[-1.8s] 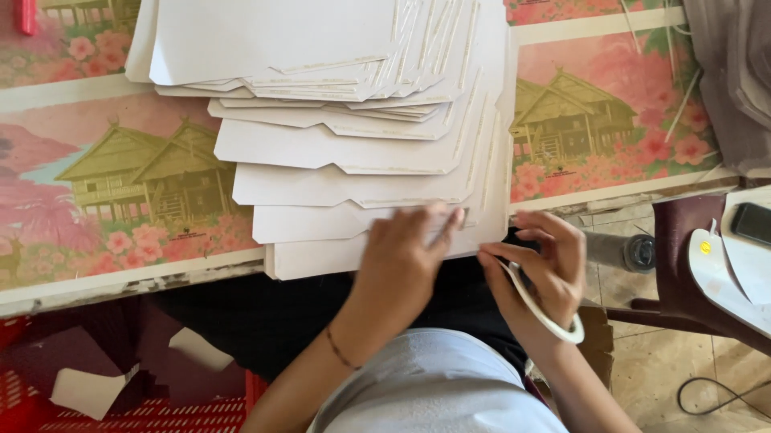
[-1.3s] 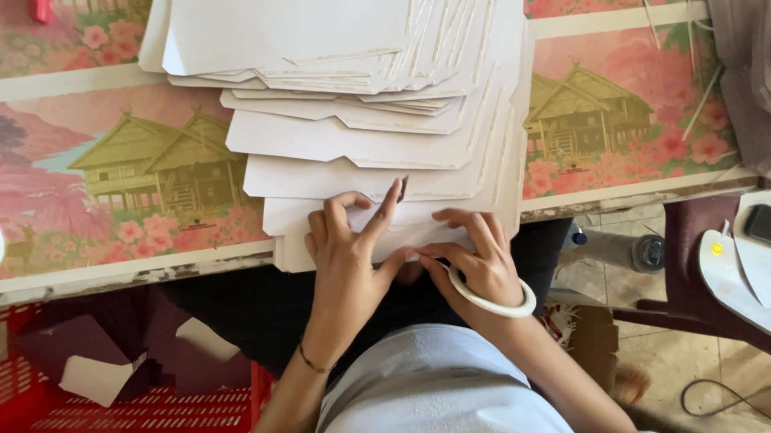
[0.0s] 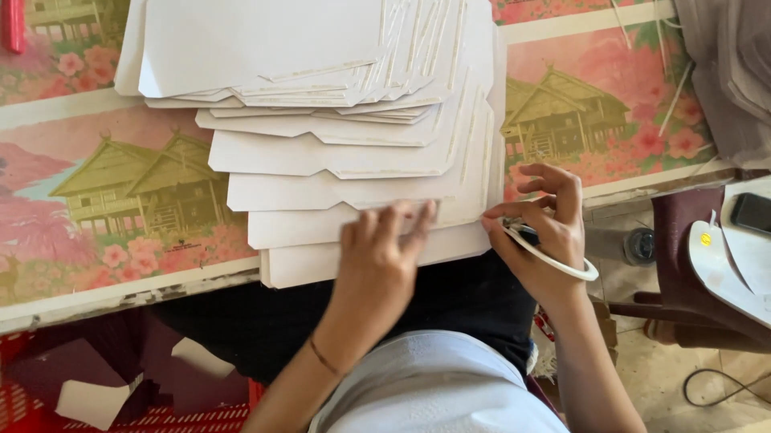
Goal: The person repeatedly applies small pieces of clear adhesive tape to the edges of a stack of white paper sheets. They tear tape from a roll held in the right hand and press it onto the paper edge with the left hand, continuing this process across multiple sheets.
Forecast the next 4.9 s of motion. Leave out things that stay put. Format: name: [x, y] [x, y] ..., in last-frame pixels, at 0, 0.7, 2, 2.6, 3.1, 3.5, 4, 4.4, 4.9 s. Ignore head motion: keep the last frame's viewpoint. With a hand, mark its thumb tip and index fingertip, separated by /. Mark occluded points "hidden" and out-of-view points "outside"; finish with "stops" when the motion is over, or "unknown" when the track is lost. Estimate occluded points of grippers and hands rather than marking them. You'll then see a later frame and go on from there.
white tape roll: [552, 254] [527, 298] [557, 278] [555, 262] [534, 284] [492, 297] [489, 297] [552, 272] [552, 260]
small metal blade: [435, 213] [416, 200] [415, 193] [397, 158] [384, 179] [375, 193] [373, 198] [401, 193] [396, 165]
left hand: [406, 242]/[435, 208] [388, 245]/[411, 198] [423, 261]/[410, 189] [342, 185]/[388, 151] [450, 247]/[467, 220] [373, 252]/[370, 186] [391, 264]/[367, 193] [421, 264]/[398, 187] [343, 182]/[387, 156]
right hand: [488, 215]/[493, 208] [460, 254]/[466, 241] [489, 240]/[506, 239] [487, 216]/[497, 213] [476, 237]/[480, 239] [423, 265]/[426, 262] [426, 256]/[431, 249] [489, 238]/[501, 236] [482, 220]/[495, 218]

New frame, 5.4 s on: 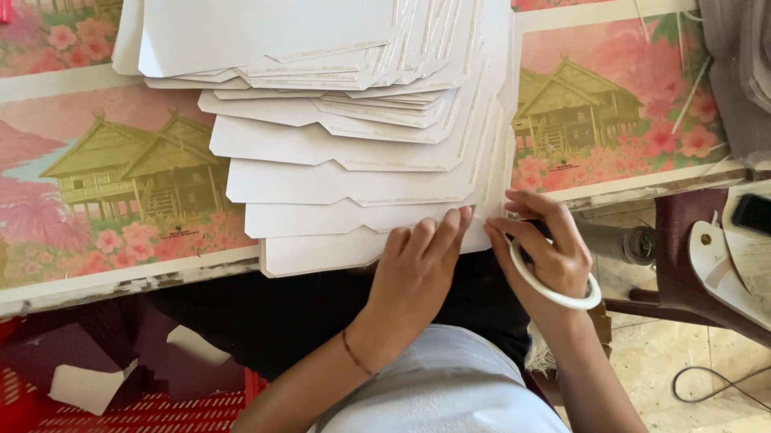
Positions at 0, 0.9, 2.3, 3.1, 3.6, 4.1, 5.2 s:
white tape roll: [554, 275] [488, 292] [555, 261] [471, 289] [570, 275] [595, 272] [489, 296]
small metal blade: [398, 169] [385, 191] [455, 211] [378, 194] [388, 190] [417, 172] [377, 180]
left hand: [441, 244]/[468, 212] [396, 258]/[381, 188] [421, 246]/[452, 209] [386, 258]/[375, 188] [396, 260]/[384, 185] [368, 200]/[408, 167] [367, 242]/[372, 174]
right hand: [487, 221]/[492, 219] [425, 252]/[436, 242] [491, 221]/[492, 220] [405, 255]/[409, 256] [502, 233]/[517, 233] [514, 222]/[535, 220] [417, 257]/[418, 250]

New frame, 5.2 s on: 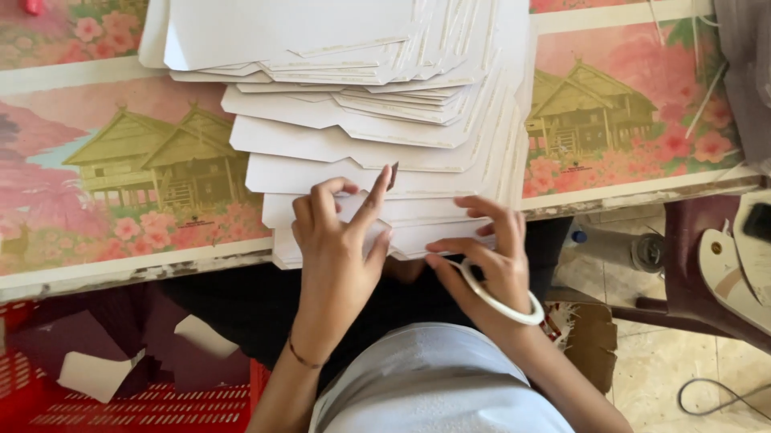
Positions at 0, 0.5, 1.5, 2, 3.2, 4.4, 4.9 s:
white tape roll: [501, 292] [518, 287] [565, 246] [557, 287] [568, 277] [588, 264] [559, 249]
small metal blade: [393, 176] [387, 178] [431, 151] [485, 207] [405, 180] [429, 131] [465, 196]
fanned stack of white paper sheets: [370, 117] [370, 117] [371, 111] [370, 113] [370, 113] [369, 85] [371, 112]
left hand: [381, 237]/[389, 169] [397, 249]/[384, 173] [372, 176]/[427, 143] [456, 231]/[488, 209] [409, 252]/[400, 174] [369, 139]/[419, 122] [437, 222]/[464, 197]
right hand: [430, 252]/[432, 245] [450, 240]/[455, 228] [493, 205]/[509, 204] [501, 242]/[506, 240] [507, 234]/[522, 238] [525, 209]/[536, 203] [499, 201]/[504, 201]

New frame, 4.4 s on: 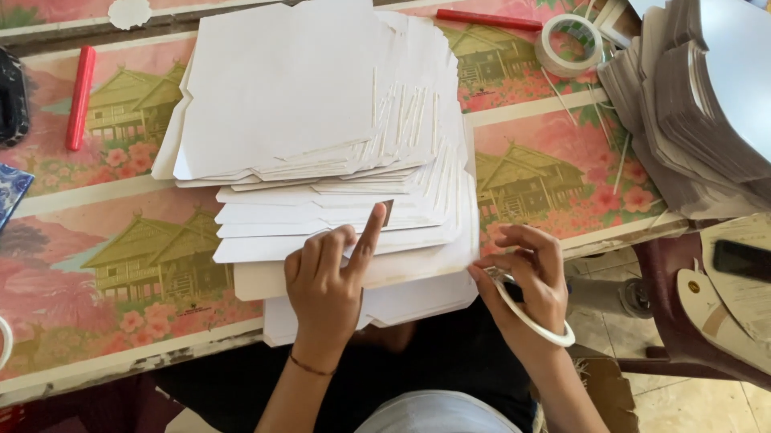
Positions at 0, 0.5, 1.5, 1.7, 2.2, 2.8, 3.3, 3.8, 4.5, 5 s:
white tape roll: [532, 308] [514, 298] [448, 342] [471, 342] [527, 314] [532, 303] [518, 312] [458, 336] [530, 322] [541, 315]
small metal blade: [387, 213] [429, 260] [364, 255] [367, 253] [388, 243] [393, 216] [455, 265] [358, 248] [364, 245] [401, 246]
fanned stack of white paper sheets: [341, 180] [345, 200] stops
left hand: [342, 222]/[376, 208] [409, 285]/[429, 261] [377, 315]/[359, 251] [381, 313]/[362, 249] [405, 309]/[384, 239] [371, 226]/[384, 215] [433, 290]/[451, 265] [367, 303]/[353, 242] [380, 310]/[360, 242] [376, 266]/[397, 240]
right hand: [475, 267]/[482, 261] [459, 262]/[462, 261] [390, 310]/[389, 308] [413, 304]/[416, 289] [469, 286]/[485, 285] [468, 261]/[484, 260] [465, 278]/[468, 275] [396, 312]/[399, 311] [470, 288]/[479, 288] [476, 275]/[491, 273]

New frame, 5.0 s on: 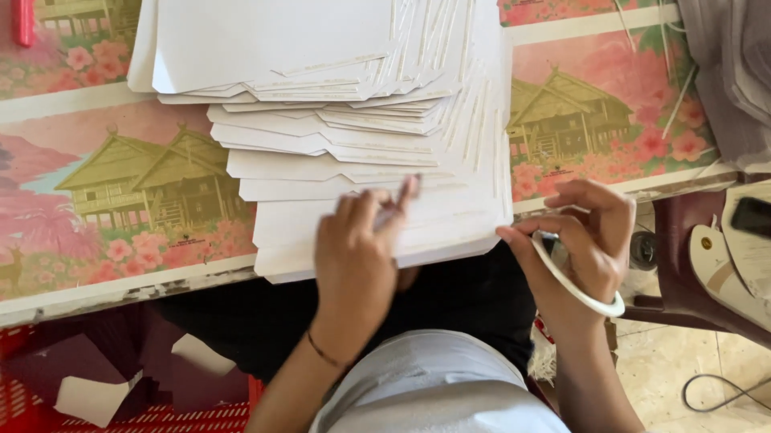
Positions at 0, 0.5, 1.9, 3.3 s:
white tape roll: [577, 275] [543, 264] [564, 278] [510, 296]
small metal blade: [417, 186] [455, 210] [401, 191] [407, 190]
left hand: [386, 208]/[412, 180] [428, 242]/[454, 211] [404, 262]/[397, 186] [382, 242]/[400, 189]
right hand: [504, 226]/[522, 224] [481, 221]/[487, 214] [493, 238]/[510, 237] [445, 255]/[450, 245]

